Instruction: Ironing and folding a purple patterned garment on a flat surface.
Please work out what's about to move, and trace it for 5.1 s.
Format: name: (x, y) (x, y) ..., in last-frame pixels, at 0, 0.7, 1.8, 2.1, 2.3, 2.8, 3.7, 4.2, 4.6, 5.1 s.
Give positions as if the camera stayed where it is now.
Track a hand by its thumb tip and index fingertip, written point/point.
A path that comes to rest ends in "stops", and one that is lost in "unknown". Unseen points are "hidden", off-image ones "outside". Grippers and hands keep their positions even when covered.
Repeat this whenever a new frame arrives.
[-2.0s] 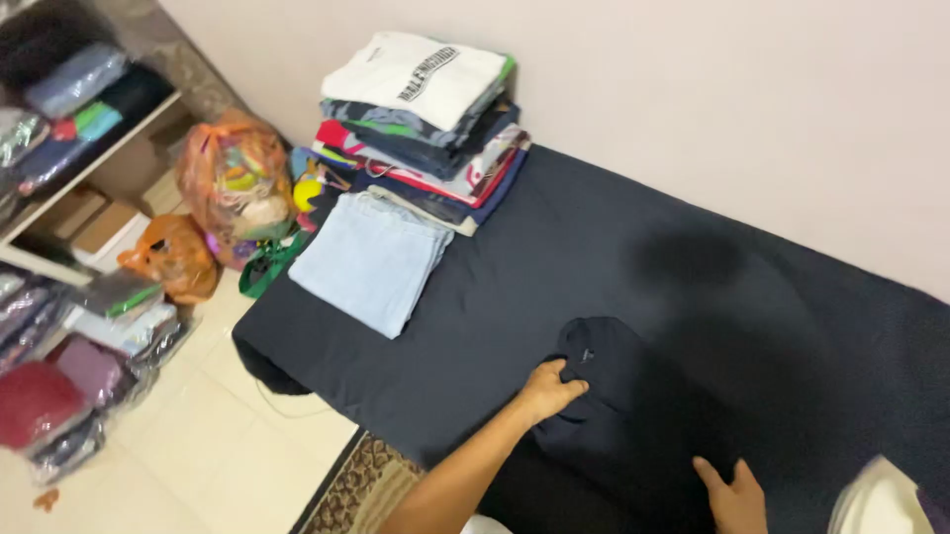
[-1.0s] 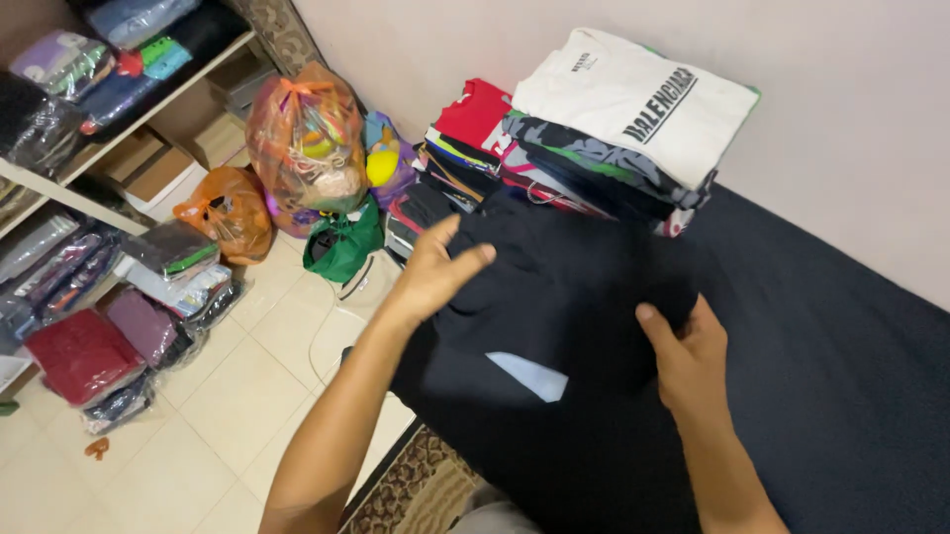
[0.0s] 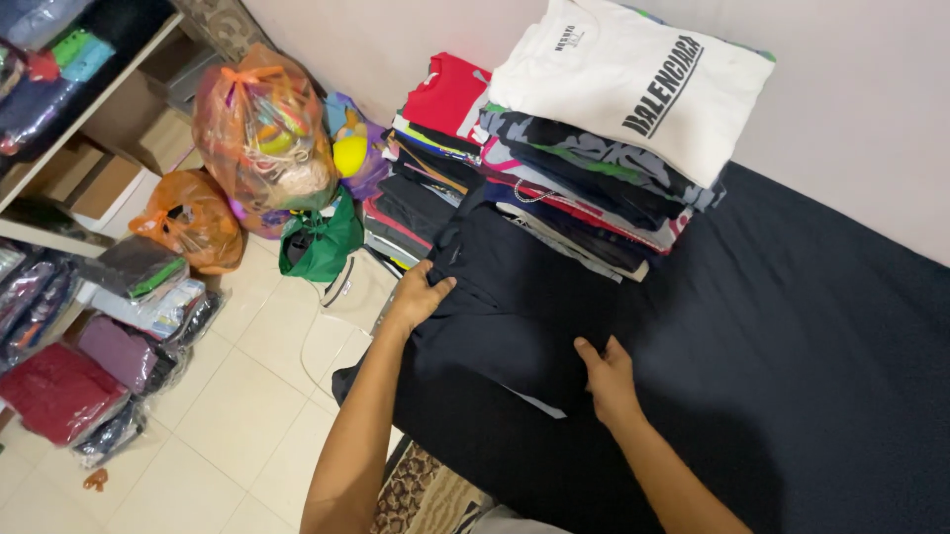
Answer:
left hand: (452, 281)/(431, 264) (521, 299)/(503, 249) (777, 473)/(773, 417) outside/(932, 506) outside outside outside outside outside outside
right hand: (579, 341)/(577, 340) (524, 349)/(567, 294) outside outside outside outside outside outside outside outside

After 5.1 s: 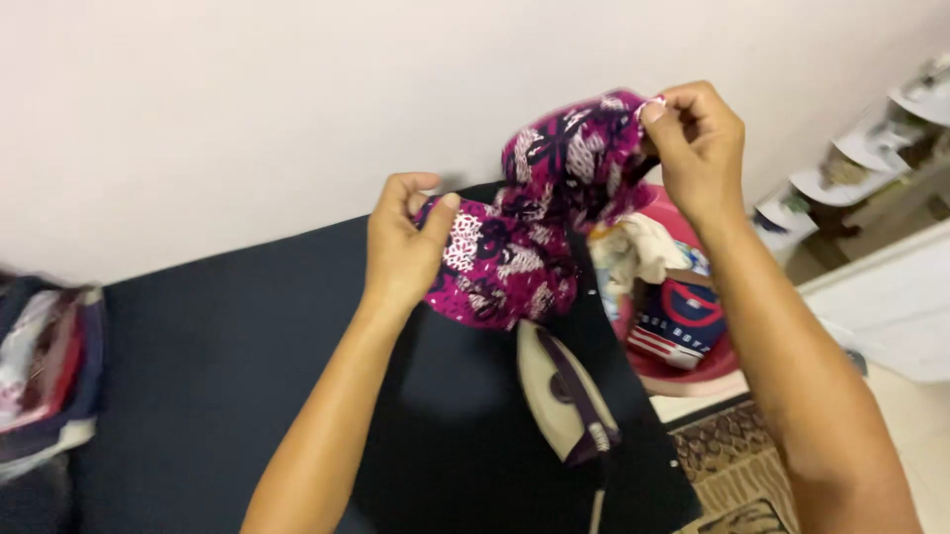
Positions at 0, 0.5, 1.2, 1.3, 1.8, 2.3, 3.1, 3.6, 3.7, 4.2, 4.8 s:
purple floral shorts: (490, 270) (237, 359) (357, 374) (335, 387) (341, 372) (333, 367) (294, 293) (411, 398) (367, 391) (372, 331) (377, 433)
purple floral gathered garment: (579, 160) (452, 247) stops
left hand: (456, 200)/(439, 189) (290, 235)/(289, 212) (329, 351)/(318, 326) (304, 381)/(293, 362) (346, 448)/(343, 426) (185, 439)/(153, 417) outside (59, 402)/(77, 386) (126, 408)/(141, 399) (306, 499)/(265, 465) outside/(242, 516)
right hand: (651, 110)/(653, 112) outside outside (351, 517)/(367, 482) (377, 432)/(378, 411) (393, 347)/(371, 330) (441, 137)/(442, 135) unknown

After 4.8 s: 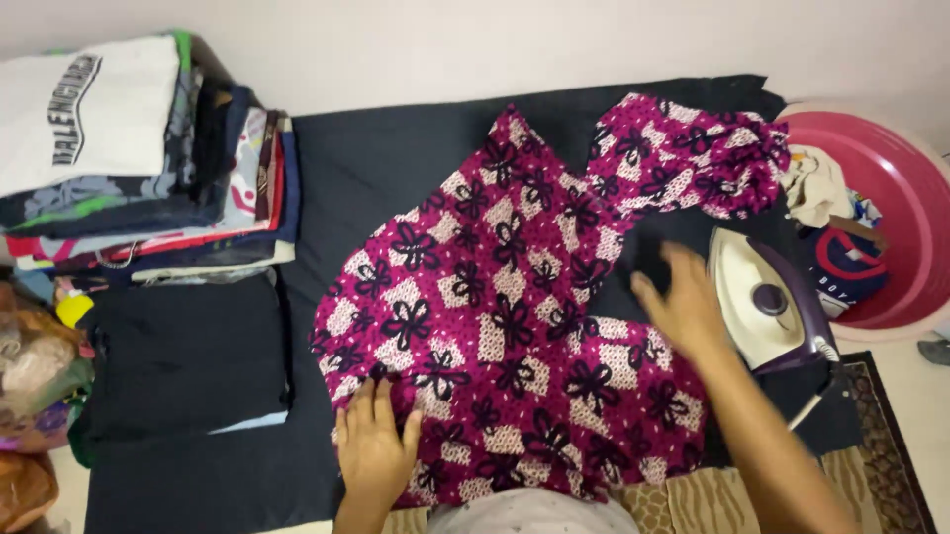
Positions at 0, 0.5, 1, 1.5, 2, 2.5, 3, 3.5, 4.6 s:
purple floral shorts: (497, 341) (493, 342) (493, 342) (498, 352) (504, 353) (502, 312) (503, 327) stops
purple floral gathered garment: (687, 159) (768, 171) (798, 231) hidden hidden hidden hidden hidden hidden
white and purple iron: (766, 303) (766, 303) (766, 303) (766, 303) (766, 303) (766, 303) (732, 310) (478, 283) (416, 285)
left hand: (417, 411)/(381, 379) (417, 429)/(374, 405) (405, 401)/(363, 371) (396, 340)/(351, 310) (407, 303)/(358, 265) (418, 269)/(375, 225) (466, 406)/(430, 359) (409, 293)/(376, 259) (354, 304)/(322, 285)
right hand: (640, 279)/(673, 246) (867, 164)/(881, 167) (845, 213)/(855, 211) (596, 275)/(613, 240) (563, 222)/(579, 190) (605, 196)/(636, 155) (734, 296)/(763, 293) (490, 269)/(501, 252) (420, 276)/(430, 255)

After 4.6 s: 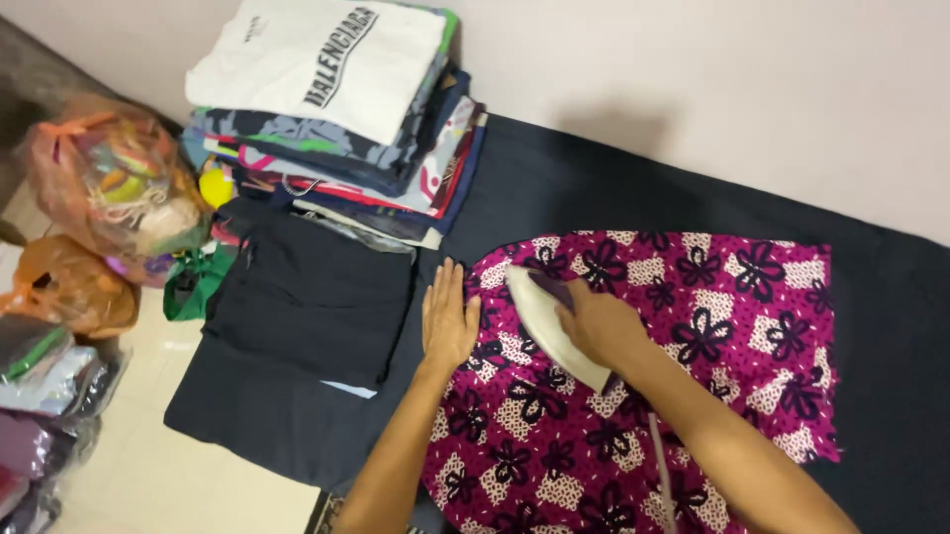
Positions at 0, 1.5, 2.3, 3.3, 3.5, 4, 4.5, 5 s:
white and purple iron: (564, 326) (829, 304) (832, 381) (763, 380) (803, 335) (811, 295) (536, 342) (751, 330)
left hand: (478, 298)/(456, 266) (465, 277)/(453, 281) (535, 309)/(511, 270) (530, 311)/(507, 273) (529, 311)/(507, 272) (524, 313)/(502, 274) (467, 316)/(452, 284) (472, 330)/(456, 292)
right hand: (558, 307)/(575, 291) (836, 267)/(880, 287) (852, 369)/(889, 374) (777, 359)/(808, 351) (814, 307)/(843, 308) (816, 271)/(847, 272) (543, 327)/(532, 286) (764, 317)/(777, 281)

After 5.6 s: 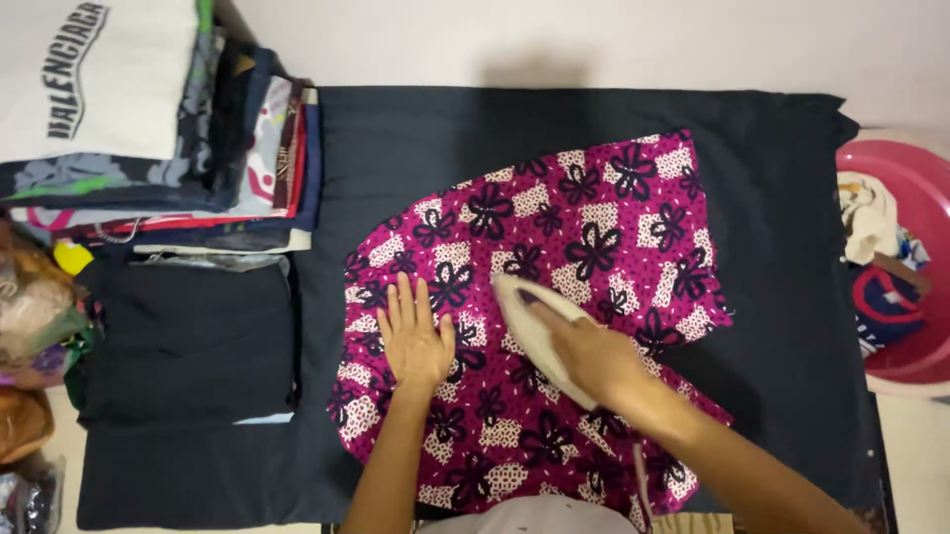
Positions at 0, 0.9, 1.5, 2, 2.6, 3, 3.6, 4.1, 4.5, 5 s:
purple floral shorts: (527, 326) (527, 326) (527, 326) (527, 326) (527, 326) (527, 326) (527, 326) (521, 329) (510, 280) (521, 274)
white and purple iron: (552, 338) (495, 259) (576, 240) (375, 332) (707, 242) (450, 342) (806, 336) (813, 377) stops
left hand: (448, 314)/(418, 278) (410, 282)/(383, 248) (354, 301)/(329, 274) (371, 372)/(329, 346) (372, 368)/(331, 341) (368, 359)/(342, 326) (374, 353)/(348, 319) (443, 308)/(420, 264) (438, 240)/(404, 202) (437, 247)/(396, 203)
right hand: (565, 332)/(555, 306) (504, 249)/(477, 219) (581, 229)/(572, 182) (384, 306)/(354, 280) (717, 210)/(735, 176) (476, 327)/(474, 313) (818, 308)/(837, 272) (594, 277)/(630, 244) (577, 185)/(607, 147) (619, 266)/(641, 237)

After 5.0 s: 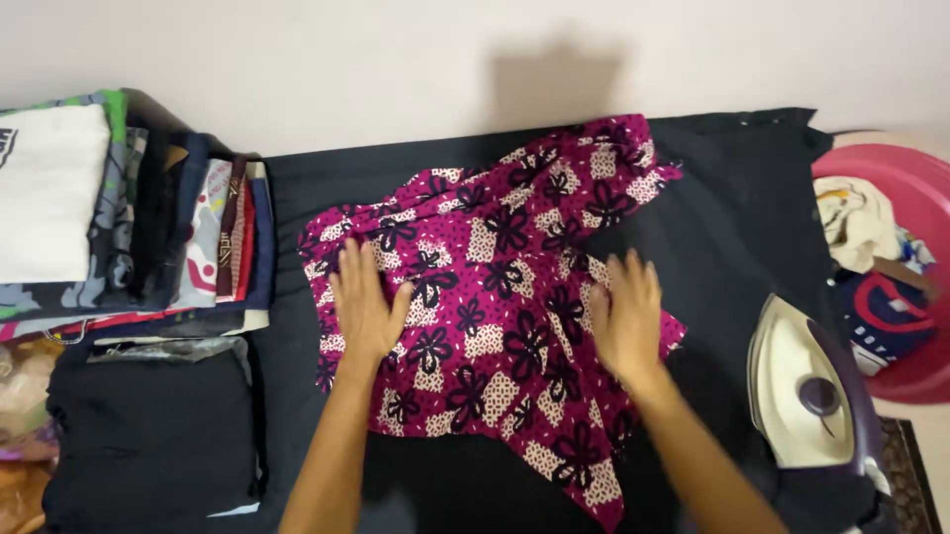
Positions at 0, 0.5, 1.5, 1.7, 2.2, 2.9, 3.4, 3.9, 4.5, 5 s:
purple floral shorts: (497, 304) (511, 303) (538, 317) stops
white and purple iron: (812, 392) (812, 392) (842, 400) (702, 392) (636, 372) (447, 460) (808, 418) (556, 392) (669, 347) (663, 308)
left hand: (410, 285)/(365, 246) (430, 374)/(384, 331) (419, 379)/(393, 326) (422, 380)/(393, 328) (422, 377)/(391, 323) (382, 397)/(368, 362) (398, 399)/(379, 365) (443, 357)/(415, 317) stops
right hand: (597, 285)/(617, 253) (638, 275)/(665, 226) (855, 347)/(859, 371) (713, 372)/(735, 322) (645, 349)/(647, 311) (446, 446)/(425, 391) (812, 377)/(823, 346) (556, 368)/(543, 331) (681, 310)/(684, 278) (669, 277)/(669, 249)

